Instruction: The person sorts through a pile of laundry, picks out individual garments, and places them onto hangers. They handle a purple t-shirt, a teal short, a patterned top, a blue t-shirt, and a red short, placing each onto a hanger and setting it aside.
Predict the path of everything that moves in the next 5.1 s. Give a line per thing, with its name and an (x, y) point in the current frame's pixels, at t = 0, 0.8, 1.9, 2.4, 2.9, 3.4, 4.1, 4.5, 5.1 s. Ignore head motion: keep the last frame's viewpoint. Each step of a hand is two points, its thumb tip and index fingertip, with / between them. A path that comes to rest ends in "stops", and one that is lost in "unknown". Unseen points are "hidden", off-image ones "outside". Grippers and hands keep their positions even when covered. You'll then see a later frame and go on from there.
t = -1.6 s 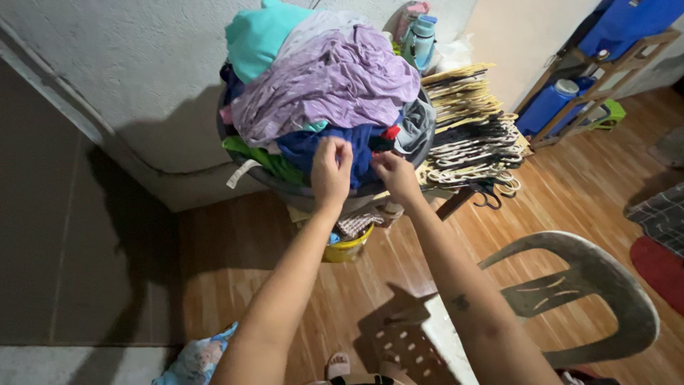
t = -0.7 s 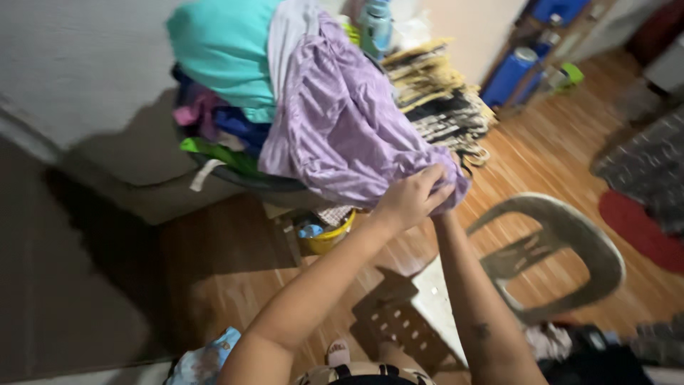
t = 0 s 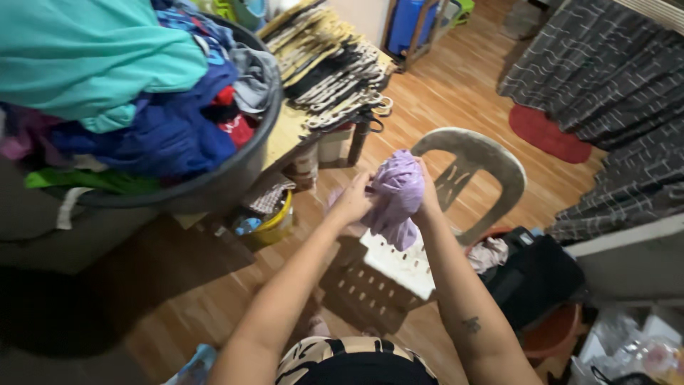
purple t-shirt: (395, 196) (429, 227) (425, 224) (410, 224) (385, 220) (387, 221) (395, 247) (371, 208) (358, 201)
left hand: (378, 193)/(375, 178) (400, 145)/(400, 157) (398, 176)/(410, 175) (420, 182)/(424, 175) (320, 174)/(316, 176) (347, 172)/(346, 167) (415, 202)/(419, 199) (325, 157)/(336, 149) (337, 145)/(349, 138)
right hand: (411, 162)/(404, 157) (460, 200)/(459, 198) (464, 215)/(455, 203) (438, 189)/(436, 180) (462, 208)/(449, 185) (436, 189)/(422, 183) (372, 216)/(365, 208) (410, 205)/(415, 202) (374, 113)/(376, 111)

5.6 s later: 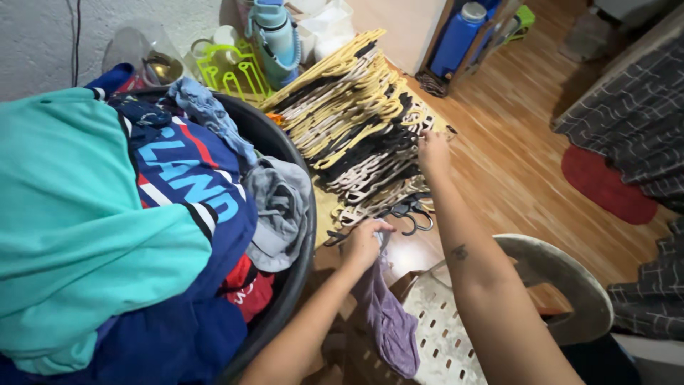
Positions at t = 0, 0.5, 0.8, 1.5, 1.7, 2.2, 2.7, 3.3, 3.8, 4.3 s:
purple t-shirt: (390, 315) (380, 312) (368, 298) (362, 300) (377, 310) (427, 336) (455, 368) (455, 333) (491, 348) (502, 358)
yellow plastic hanger: hidden hidden (318, 70) (321, 59) (346, 57) (481, 196) outside (495, 262) (524, 304) (545, 286)
left hand: (374, 235)/(390, 228) (359, 239)/(380, 226) (351, 231)/(365, 220) (349, 232)/(364, 222) (362, 229)/(369, 218) (454, 219)/(458, 215) (515, 285)/(527, 272) (400, 243)/(400, 242) (414, 266)/(425, 257) (499, 265)/(507, 260)
right hand: (420, 140)/(421, 134) (415, 119)/(433, 109) (349, 91)/(343, 77) (358, 73)/(353, 66) (399, 71)/(406, 70) (552, 204)/(544, 193) outside/(637, 283) (536, 262)/(529, 278) (540, 303)/(540, 299) (617, 312)/(615, 302)

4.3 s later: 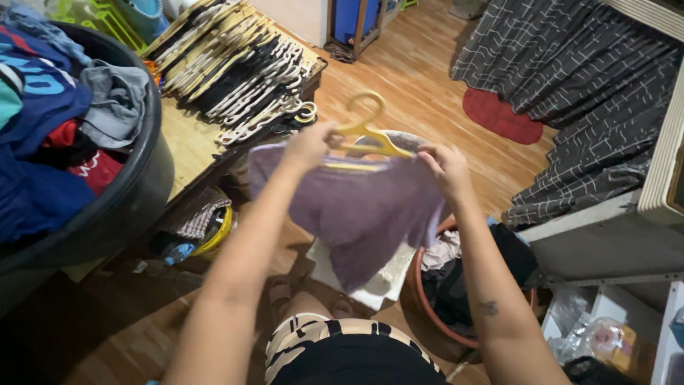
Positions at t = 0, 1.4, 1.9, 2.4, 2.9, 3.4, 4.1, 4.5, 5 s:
purple t-shirt: (353, 212) (327, 194) (358, 200) (392, 211) (400, 190) (396, 196) stops
teal shorts: (9, 96) (9, 96) (9, 96) (9, 96) (9, 96) (9, 96) (9, 96) (9, 96) outside
yellow plastic hanger: (361, 141) (321, 130) (362, 139) (416, 137) (436, 103) hidden hidden hidden hidden
left hand: (331, 137)/(339, 134) (302, 130)/(302, 125) (346, 138)/(342, 118) (328, 151)/(327, 145) (367, 109)/(359, 95) (384, 144)/(385, 134) (329, 148)/(330, 149) (82, 118)/(54, 98) outside
right hand: (421, 154)/(422, 150) (394, 145)/(396, 135) (450, 180)/(447, 177) (504, 190)/(501, 193) (508, 163)/(512, 157) (440, 182)/(450, 165) (339, 159)/(336, 153) (188, 155)/(179, 154) (88, 179)/(76, 169)

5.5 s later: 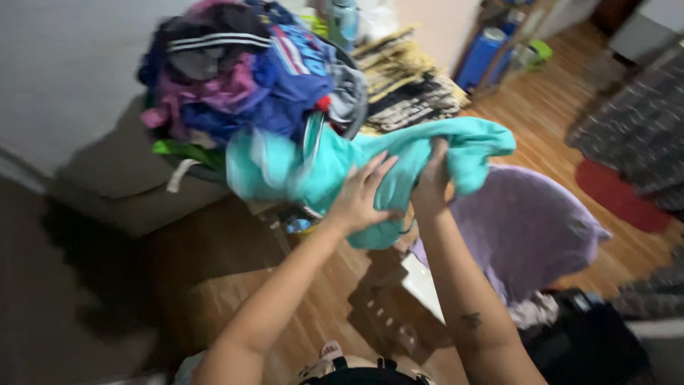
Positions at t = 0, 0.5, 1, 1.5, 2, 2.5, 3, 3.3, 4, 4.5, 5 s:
teal shorts: (369, 171) (448, 223) (432, 212) (448, 201) (438, 220) (428, 214) (431, 220) (431, 213) (456, 209) (466, 213) (464, 217)
left hand: (402, 214)/(392, 158) (435, 168)/(449, 172) (457, 164)/(461, 168) (466, 160)/(468, 149) (468, 178)/(467, 158) (388, 156)/(390, 152) (465, 168)/(461, 163) (470, 167)/(465, 156) (523, 194)/(527, 182) (528, 190)/(533, 180) (527, 187)/(517, 194)
right hand: (445, 136)/(440, 130) (485, 190)/(491, 165) (485, 190)/(483, 167) (497, 167)/(499, 159) (472, 168)/(468, 165) (540, 207)/(533, 195) (473, 178)/(467, 175) (474, 175)/(468, 175) (464, 197)/(465, 198) (472, 189)/(475, 187) (496, 192)/(506, 191)

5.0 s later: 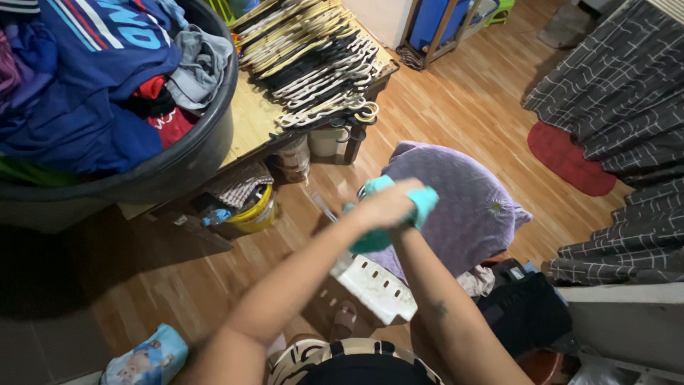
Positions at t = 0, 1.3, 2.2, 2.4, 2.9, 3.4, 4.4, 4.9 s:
teal shorts: (390, 214) (368, 184) (345, 189) (342, 181) (348, 118) (329, 119) (331, 114) (335, 107)
yellow plastic hanger: hidden hidden hidden hidden hidden outside outside (327, 25)
left hand: (425, 198)/(419, 204) (334, 163)/(325, 141) (276, 160)/(287, 161) (282, 151)/(291, 148) (288, 49)/(303, 51) (289, 68)/(284, 68) (296, 64)/(299, 69) (328, 54)/(326, 47)
right hand: (408, 194)/(419, 192) (393, 209)/(391, 196) (398, 200)/(400, 196) (404, 174)/(402, 167) (429, 51)/(424, 49) (330, 21)/(329, 20) outside outside

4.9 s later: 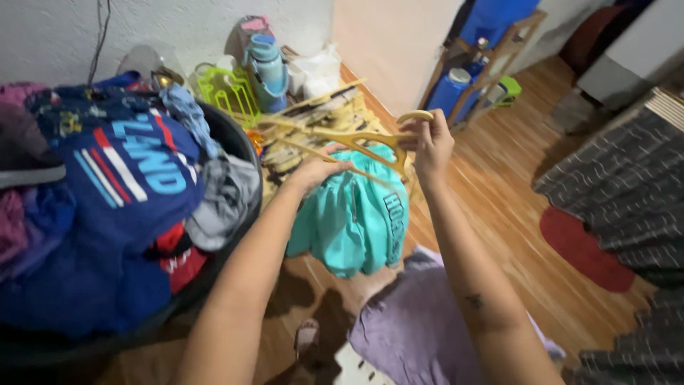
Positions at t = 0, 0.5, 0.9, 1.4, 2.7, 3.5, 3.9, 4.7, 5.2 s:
teal shorts: (353, 214) (359, 279) (344, 313) (355, 300) (449, 294) outside (478, 330) (464, 319) (464, 319)
yellow plastic hanger: (353, 147) (425, 238) (470, 331) (455, 358) (491, 254) (450, 299) (526, 250) hidden hidden
pink and black patterned top: (24, 160) (24, 160) (24, 160) (24, 160) (24, 160) (24, 160) (24, 160) (24, 160) (16, 143)
left hand: (350, 163)/(347, 153) (382, 241)/(385, 198) (367, 222)/(360, 207) (364, 245)/(373, 242) (407, 367)/(401, 361) (426, 335)/(420, 334) (393, 283)/(386, 289) (173, 221)/(166, 217) (52, 165)/(37, 141)
right hand: (423, 116)/(416, 119) (443, 262)/(438, 241) (508, 335)/(473, 315) (493, 365)/(463, 346) (510, 260)/(497, 243) (458, 339)/(457, 329) (545, 277)/(558, 269) (214, 225)/(209, 219) (85, 187)/(86, 177)

